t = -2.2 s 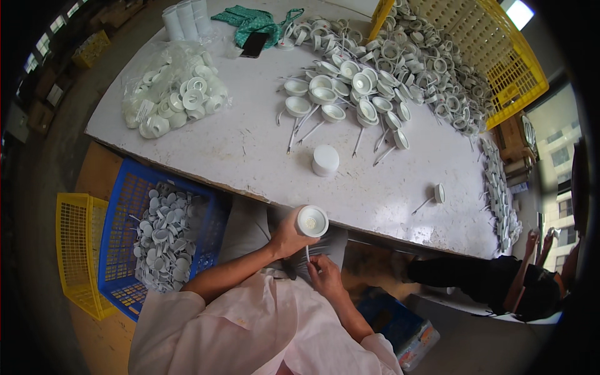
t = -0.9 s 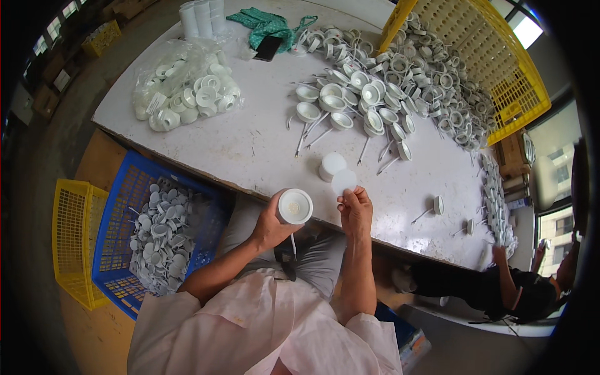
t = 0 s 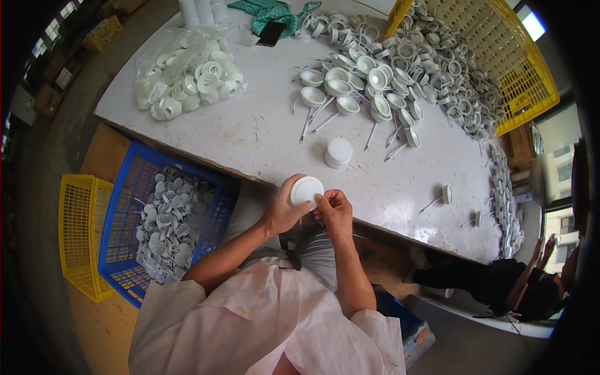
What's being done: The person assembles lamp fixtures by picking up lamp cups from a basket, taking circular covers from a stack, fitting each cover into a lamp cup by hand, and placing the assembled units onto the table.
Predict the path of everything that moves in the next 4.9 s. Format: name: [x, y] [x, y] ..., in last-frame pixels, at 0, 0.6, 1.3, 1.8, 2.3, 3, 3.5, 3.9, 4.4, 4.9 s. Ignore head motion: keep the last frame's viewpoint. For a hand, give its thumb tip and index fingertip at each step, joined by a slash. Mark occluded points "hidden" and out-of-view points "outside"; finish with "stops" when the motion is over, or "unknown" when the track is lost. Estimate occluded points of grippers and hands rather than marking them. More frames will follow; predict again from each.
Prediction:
white lamp cup with wire: [307, 193] [305, 196] [294, 196] [165, 205] hidden hidden hidden hidden hidden hidden
white lamp cup with wire: [446, 194] [446, 194] [446, 194] [448, 194] [406, 182] [280, 192] [283, 196] [296, 189] [303, 192] [301, 193]
white circular cover: [307, 192] [305, 196] [295, 196] [165, 205] hidden hidden hidden hidden hidden hidden
white circular cover: hidden hidden hidden hidden [336, 150] [342, 151] [353, 158] [347, 175] [305, 191] [304, 192]
left hand: [310, 205]/[303, 177] [304, 201]/[303, 180] [289, 187]/[293, 180] [160, 204]/[158, 201] [222, 214]/[224, 212] [296, 207]/[283, 181] [298, 212]/[287, 185] [305, 207]/[294, 174] [308, 209]/[307, 177] [305, 196]/[304, 177]
right hand: [317, 196]/[322, 199] [313, 197]/[320, 202] [310, 200]/[316, 205] [434, 201]/[440, 206] [399, 205]/[398, 208] [352, 155]/[356, 167] [359, 158]/[356, 169] [352, 180]/[348, 182] [320, 211]/[315, 194] [314, 214]/[309, 195]

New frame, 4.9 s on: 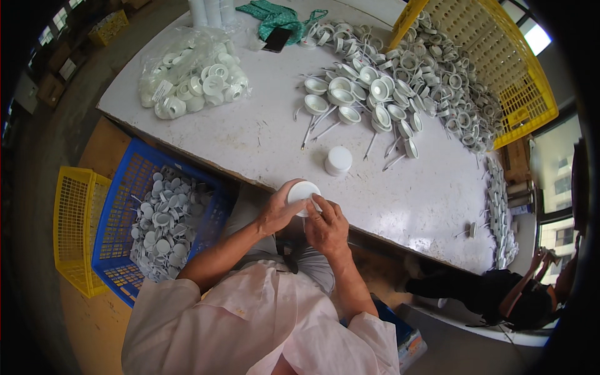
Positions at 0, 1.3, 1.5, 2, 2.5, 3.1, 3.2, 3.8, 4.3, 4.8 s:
white lamp cup with wire: [303, 198] [314, 208] [313, 207] [184, 194] hidden hidden hidden hidden hidden hidden
white lamp cup with wire: [472, 230] [472, 230] [472, 230] [472, 230] [472, 230] [455, 211] [441, 200] [390, 191] [328, 205] [302, 202]
white lamp cup with wire: hidden hidden hidden [484, 240] [484, 240] [468, 220] [459, 210] [419, 179] stops
white circular cover: [303, 198] [312, 209] [303, 209] [179, 194] hidden hidden hidden hidden hidden hidden
left hand: [305, 201]/[304, 183] [309, 207]/[314, 194] [307, 215]/[310, 195] [174, 189]/[173, 186] [154, 215]/[152, 213] [195, 217]/[194, 212] [202, 212]/[202, 206] [276, 225]/[280, 216] [331, 228]/[324, 190] [310, 221]/[297, 185]
right hand: [313, 219]/[308, 201] [320, 204]/[327, 210] [315, 205]/[322, 213] [406, 204]/[406, 207] [452, 232]/[462, 234] [436, 229]/[438, 227] [422, 225]/[425, 222] [389, 208]/[392, 207] [327, 223]/[330, 223] [347, 162]/[352, 175]

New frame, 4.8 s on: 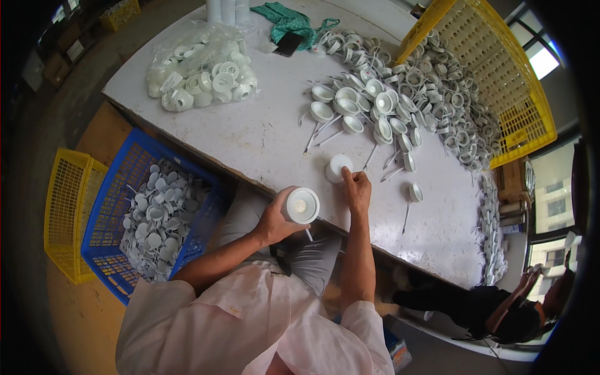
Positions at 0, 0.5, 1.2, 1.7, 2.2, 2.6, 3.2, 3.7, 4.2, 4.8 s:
white lamp cup with wire: [302, 205] [300, 207] [303, 204] [306, 207] [303, 209] [301, 211] [255, 200] hidden hidden hidden
white lamp cup with wire: [414, 192] [414, 192] [414, 192] [414, 192] [414, 192] [414, 192] [414, 192] [413, 194] [360, 190] [291, 199]
white circular cover: [341, 166] [347, 170] [333, 196] [304, 206] [301, 209] [299, 211] [251, 202] hidden hidden hidden
left hand: [306, 226]/[296, 189] [303, 225]/[296, 190] [304, 222]/[297, 187] [304, 222]/[302, 192] [299, 214]/[299, 193] [296, 215]/[299, 196] [245, 192]/[249, 187] [154, 214]/[147, 210] [272, 219]/[273, 200] [299, 220]/[289, 183]
right hand: [346, 170]/[350, 183] [354, 177]/[352, 183] [339, 200]/[338, 199] [315, 210]/[317, 206] [310, 211]/[314, 207] [306, 213]/[312, 214] [331, 209]/[334, 210] [406, 210]/[409, 212] [356, 214]/[354, 215] [352, 179]/[355, 187]

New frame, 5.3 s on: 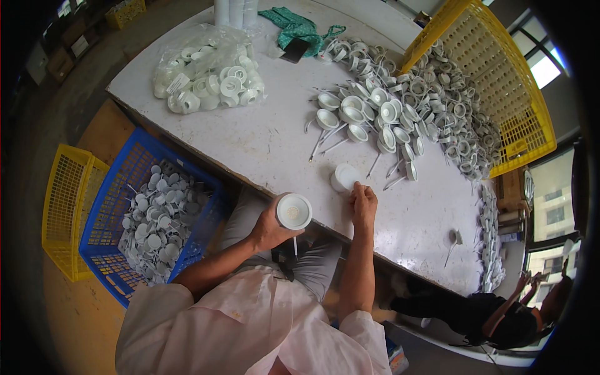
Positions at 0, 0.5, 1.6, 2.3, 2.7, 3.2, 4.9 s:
white lamp cup with wire: [293, 212] [301, 212] [301, 216] [305, 221] [308, 223] [184, 197] hidden
white lamp cup with wire: [457, 237] [457, 237] [457, 237] [457, 237] [457, 237] [457, 237] [286, 209]
white circular cover: [347, 175] [344, 199] [300, 216] [304, 221] [306, 223] [181, 197] hidden
left hand: [301, 230]/[292, 196] [304, 230]/[298, 197] [299, 218]/[301, 199] [303, 223]/[306, 204] [305, 224]/[307, 207] [180, 193]/[179, 189] [294, 227]/[283, 195]
right hand: [358, 183]/[355, 193] [348, 208]/[346, 206] [310, 231]/[315, 219] [313, 222]/[319, 223] [311, 222]/[318, 227] [431, 236]/[437, 234] [341, 202]/[346, 208]

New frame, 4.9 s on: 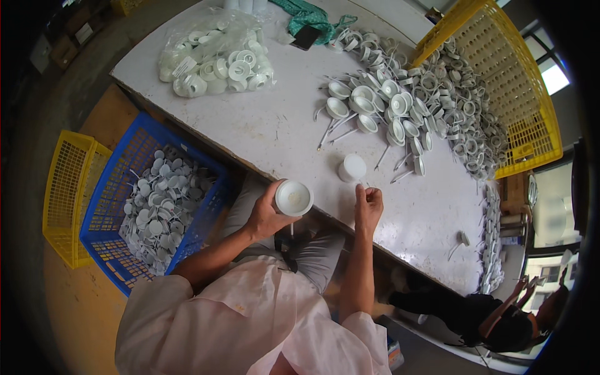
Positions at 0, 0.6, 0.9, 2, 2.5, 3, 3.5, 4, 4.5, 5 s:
white lamp cup with wire: [293, 198] [298, 205] [305, 200] [307, 205] [228, 180] hidden hidden hidden hidden hidden
white lamp cup with wire: [462, 238] [462, 238] [462, 238] [462, 238] [462, 238] [462, 235] [407, 221] [321, 214] [305, 209] [306, 211]
white circular cover: [354, 166] [362, 181] [350, 190] [310, 204] [220, 180] hidden hidden hidden hidden hidden
left hand: [300, 216]/[290, 183] [303, 221]/[294, 189] [307, 217]/[301, 183] [307, 205]/[307, 188] [214, 171]/[217, 168] [141, 208]/[136, 206] [276, 221]/[280, 212] [318, 236]/[311, 203] [307, 229]/[299, 196] [308, 230]/[301, 197]
right hand: [348, 193]/[353, 200] [367, 183]/[364, 191] [357, 196]/[351, 197] [316, 222]/[313, 209] [389, 219]/[396, 210] [444, 255]/[445, 257] [378, 254]/[379, 255] [317, 263]/[320, 256] [359, 168]/[362, 180] [366, 175]/[363, 179]

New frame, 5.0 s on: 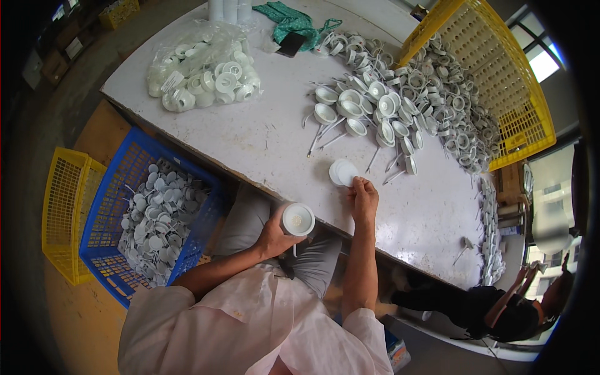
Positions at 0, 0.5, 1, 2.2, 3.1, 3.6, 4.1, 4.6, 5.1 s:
white lamp cup with wire: [297, 219] [303, 213] [303, 208] [309, 217] hidden hidden hidden hidden hidden
white lamp cup with wire: [467, 244] [467, 244] [467, 244] [467, 244] [456, 244] [401, 222] [320, 220] [302, 218] [302, 220]
white circular cover: [347, 173] [351, 195] [331, 207] [304, 217] hidden hidden hidden hidden hidden
white circular cover: hidden hidden hidden hidden hidden [344, 172] [344, 172] [343, 172] [363, 180]
left hand: [303, 237]/[294, 204] [304, 231]/[296, 198] [305, 226]/[298, 192] [301, 219]/[303, 202] [154, 215]/[148, 211] [244, 221]/[246, 214] [315, 241]/[308, 209] [298, 235]/[288, 203] [298, 233]/[290, 203]
right hand: [358, 178]/[355, 182] [355, 200]/[355, 202] [335, 211]/[336, 212] [307, 218]/[315, 223] [437, 263]/[438, 265] [388, 260]/[388, 262] [313, 262]/[314, 259] [351, 176]/[354, 187] [369, 182]/[364, 186]

